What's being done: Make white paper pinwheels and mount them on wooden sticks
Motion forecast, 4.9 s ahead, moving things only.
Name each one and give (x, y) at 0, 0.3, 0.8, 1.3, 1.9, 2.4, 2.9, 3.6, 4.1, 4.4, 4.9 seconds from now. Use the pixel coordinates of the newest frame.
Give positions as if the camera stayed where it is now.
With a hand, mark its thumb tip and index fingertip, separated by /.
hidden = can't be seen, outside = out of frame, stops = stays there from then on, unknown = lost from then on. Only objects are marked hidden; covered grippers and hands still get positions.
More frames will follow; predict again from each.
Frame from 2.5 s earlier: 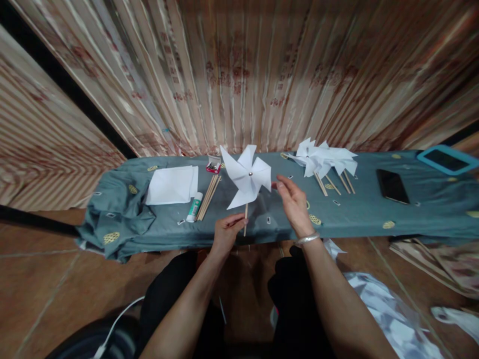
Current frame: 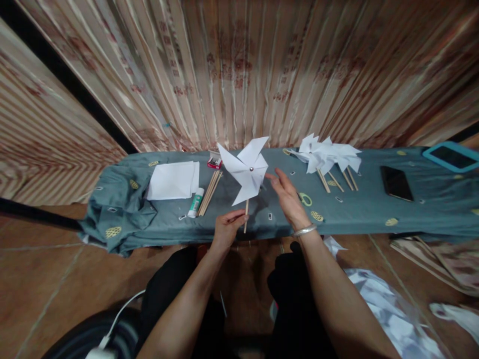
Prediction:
right hand: (272, 178)/(273, 167) (274, 178)/(274, 170) (274, 179)/(273, 170) (273, 181)/(270, 177) (266, 187)/(262, 192) (258, 191)/(254, 204) (280, 182)/(273, 182) (278, 181)/(273, 177) (273, 187)/(264, 187) (268, 190)/(258, 200) (260, 195)/(251, 207)

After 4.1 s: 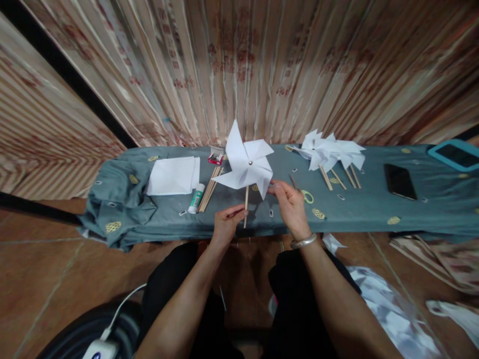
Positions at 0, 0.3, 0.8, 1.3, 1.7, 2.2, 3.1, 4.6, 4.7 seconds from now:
white paper pinwheel on wooden stick: (250, 165) (250, 164) (251, 164) (251, 164) (258, 167) (253, 165) (255, 163) (270, 159) (269, 159)
left hand: (251, 211)/(246, 206) (251, 211)/(246, 206) (252, 212)/(247, 206) (251, 212)/(246, 206) (255, 214)/(250, 209) (253, 212)/(247, 206) (258, 209)/(252, 204) (270, 205)/(266, 199) (270, 205)/(266, 200)
right hand: (275, 183)/(266, 184) (270, 186)/(259, 196) (262, 191)/(252, 204) (291, 180)/(279, 185) (289, 177)/(291, 162) (287, 181)/(281, 172) (280, 189)/(270, 186) (267, 199)/(264, 199) (266, 199)/(263, 198)

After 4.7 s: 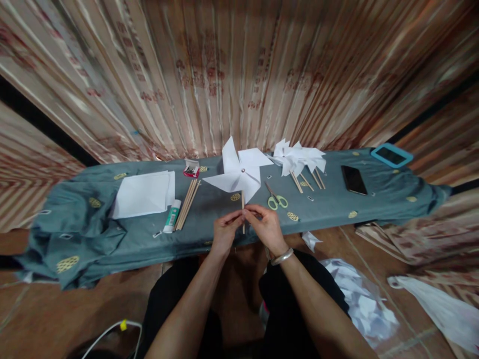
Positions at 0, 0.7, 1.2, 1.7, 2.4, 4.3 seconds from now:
white paper pinwheel on wooden stick: (243, 172) (255, 158) (278, 150) (272, 158) (268, 161) (269, 162)
left hand: (248, 216)/(244, 211) (245, 215)/(240, 210) (243, 216)/(239, 211) (247, 216)/(242, 211) (244, 217)/(241, 212) (238, 260)/(247, 259)
right hand: (243, 211)/(241, 210) (251, 192)/(250, 196) (281, 176)/(282, 177) (279, 179)/(280, 179) (279, 178)/(282, 180) (142, 221)/(141, 209)

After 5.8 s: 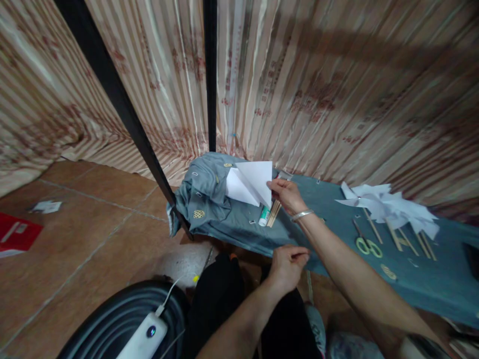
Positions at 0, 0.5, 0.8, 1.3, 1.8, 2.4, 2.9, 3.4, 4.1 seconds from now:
square white paper sheet: (257, 181) (325, 185) (339, 213) (339, 228) (333, 224) stops
left hand: (307, 257)/(313, 255) (295, 242)/(291, 227) (306, 239)/(289, 208) (308, 233)/(309, 230) (324, 256)/(334, 240) (321, 263)/(324, 238) stops
right hand: (266, 181)/(267, 188) (355, 198)/(350, 194) (352, 242)/(339, 235) (347, 242)/(339, 243) (336, 230)/(330, 227) (336, 230)/(330, 225) (335, 230)/(330, 225) (335, 230)/(330, 226) (329, 236)/(328, 224)

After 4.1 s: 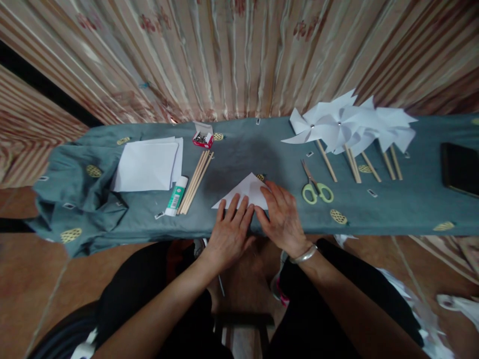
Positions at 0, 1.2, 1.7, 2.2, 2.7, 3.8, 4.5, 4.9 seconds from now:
square white paper sheet: (249, 192) (253, 197) (253, 199) (255, 200) (256, 205) (254, 209) (238, 213) (243, 212)
left hand: (255, 237)/(253, 206) (225, 232)/(220, 208) (225, 227)/(219, 203) (240, 234)/(238, 208) (252, 226)/(251, 202) (251, 221)/(228, 185) (219, 211)/(187, 180) (214, 235)/(237, 223)
right hand: (258, 206)/(259, 189) (287, 210)/(281, 193) (279, 220)/(273, 209) (280, 224)/(277, 210) (284, 222)/(270, 213) (257, 239)/(254, 213) (263, 229)/(252, 216) (264, 227)/(251, 223)

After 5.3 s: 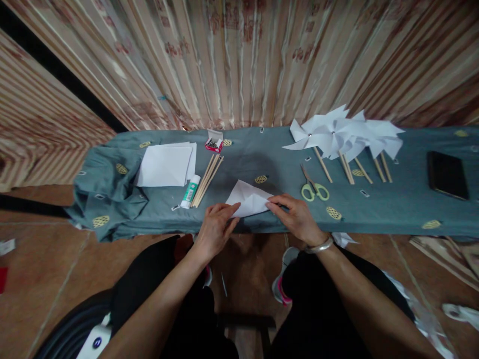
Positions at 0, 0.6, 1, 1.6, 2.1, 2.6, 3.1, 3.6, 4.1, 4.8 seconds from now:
square white paper sheet: (248, 200) (243, 197) (239, 195) (240, 195) (240, 194) (240, 194) (240, 196) (241, 196) (243, 200) (239, 199)
left hand: (237, 218)/(240, 205) (230, 208)/(225, 187) (248, 233)/(256, 213) (250, 236)/(253, 211) (250, 236)/(252, 209) (250, 237)/(251, 209) (250, 236)/(251, 209) (244, 234)/(248, 210) (219, 242)/(222, 216) (216, 244)/(215, 217)
right hand: (268, 204)/(264, 206) (259, 193)/(256, 191) (257, 194)/(256, 190) (256, 192)/(254, 186) (255, 191)/(254, 186) (255, 191)/(255, 186) (250, 198)/(255, 183) (253, 201)/(257, 182) (274, 194)/(274, 182) (283, 196)/(274, 183)

